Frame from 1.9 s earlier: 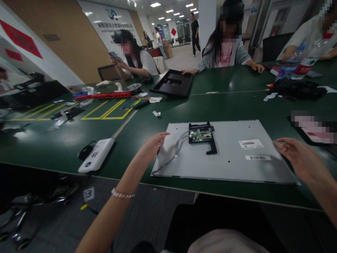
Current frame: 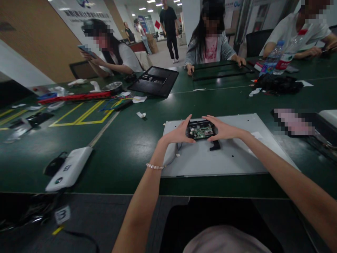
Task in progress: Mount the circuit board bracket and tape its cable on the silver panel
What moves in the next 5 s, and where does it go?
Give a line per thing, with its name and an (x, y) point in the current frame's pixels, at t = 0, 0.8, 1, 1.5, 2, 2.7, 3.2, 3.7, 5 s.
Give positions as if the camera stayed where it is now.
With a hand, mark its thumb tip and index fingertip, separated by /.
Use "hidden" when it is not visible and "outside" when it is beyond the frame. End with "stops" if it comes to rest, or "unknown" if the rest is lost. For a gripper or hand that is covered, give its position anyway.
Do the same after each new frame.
black circuit board bracket with cable: (202, 131) (214, 137) stops
left hand: (195, 143)/(191, 114) (204, 150)/(206, 120) (204, 150)/(206, 121) (203, 150)/(206, 120) (175, 124)/(175, 116) (147, 120)/(144, 116) (142, 117)/(143, 118) (143, 118)/(143, 117) (199, 120)/(201, 122)
right hand: (209, 140)/(202, 117) (223, 144)/(217, 123) (223, 145)/(217, 124) (225, 146)/(219, 123) (224, 144)/(219, 124) (223, 143)/(219, 124) (223, 143)/(218, 127) (223, 144)/(218, 128) (223, 143)/(222, 120)

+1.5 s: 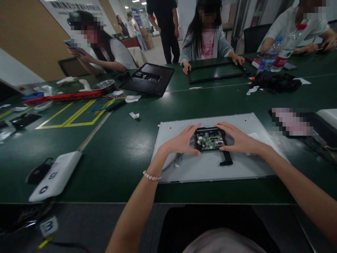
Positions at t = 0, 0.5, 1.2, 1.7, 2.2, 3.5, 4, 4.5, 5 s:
short white tape piece: (137, 116) (137, 116) (137, 117) hidden hidden hidden hidden (214, 126) (212, 127)
left hand: (199, 154)/(202, 123) (170, 126)/(170, 118) (141, 121)/(137, 117) (135, 118)/(137, 119) (136, 119)/(137, 119) (195, 122)/(197, 123) (211, 126)/(211, 128) (214, 128)/(212, 128) (155, 112)/(154, 106)

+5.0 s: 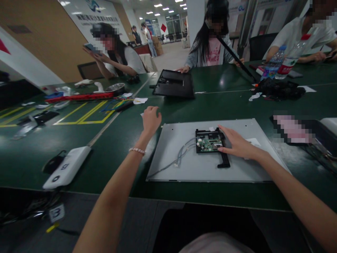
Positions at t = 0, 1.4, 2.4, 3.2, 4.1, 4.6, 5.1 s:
long white tape strip: (143, 115) (144, 117) (156, 120) (183, 150) (183, 148) (184, 150) (186, 152)
left hand: (159, 113)/(159, 108) (149, 120)/(149, 117) (154, 124)/(157, 115) (183, 152)/(183, 139) (182, 155)/(186, 151) (185, 155)/(186, 152) (186, 155)/(186, 150)

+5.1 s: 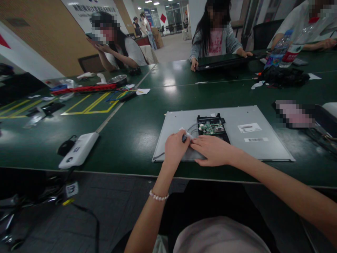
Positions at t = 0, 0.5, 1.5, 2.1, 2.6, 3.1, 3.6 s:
silver metal panel: (217, 134) (217, 134) (217, 134) (211, 135) (211, 136) (212, 137) (208, 132)
left hand: (187, 138)/(186, 135) (187, 139)/(188, 135) (168, 114)/(170, 110) (169, 112)/(170, 109) (171, 112)/(169, 108) unknown
right hand: (196, 160)/(192, 148) (204, 160)/(196, 150) (227, 116)/(223, 113) (228, 117)/(223, 113) (246, 110)/(246, 106) (248, 103)/(245, 100) (252, 98)/(250, 97)

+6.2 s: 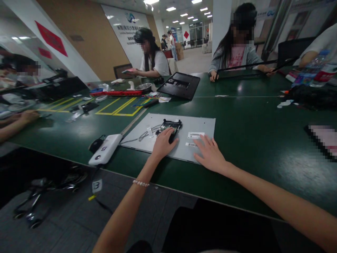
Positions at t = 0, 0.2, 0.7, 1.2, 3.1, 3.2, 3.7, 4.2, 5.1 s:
silver metal panel: (173, 136) (173, 136) (173, 136) (173, 136) (173, 136) (173, 136) (173, 136) (177, 139) (196, 148)
black circuit board bracket with cable: (170, 127) (170, 127) (168, 116) (164, 119) stops
long white tape strip: (150, 131) (150, 131) (151, 130) (151, 129) (165, 110) stops
left hand: (177, 140)/(176, 130) (173, 134)/(174, 126) (169, 123)/(168, 117) (152, 132)/(151, 128) (157, 111)/(154, 106) (153, 112)/(151, 108) (145, 120)/(144, 119) (151, 114)/(149, 120) (150, 120)/(154, 121)
right hand: (195, 154)/(194, 141) (194, 154)/(193, 143) (194, 154)/(192, 143) (194, 153)/(192, 143) (192, 153)/(191, 144) (192, 153)/(191, 144) (201, 145)/(202, 131) (228, 127)/(227, 124) (262, 136)/(259, 128)

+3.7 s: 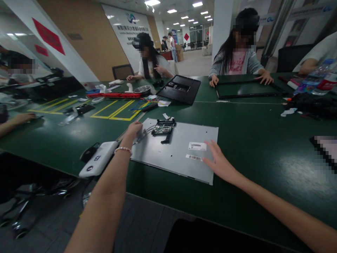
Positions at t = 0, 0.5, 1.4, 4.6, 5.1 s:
silver metal panel: (173, 147) (179, 150) (199, 162) (253, 185) (253, 185)
black circuit board bracket with cable: (164, 129) (164, 129) (164, 129) (164, 129) (214, 144)
left hand: (144, 126)/(143, 125) (150, 121)/(148, 126) (149, 128)/(153, 129) unknown
right hand: (204, 158)/(205, 142) (234, 140)/(231, 135) (272, 153)/(266, 141) (276, 125)/(271, 108) (217, 154)/(213, 138)

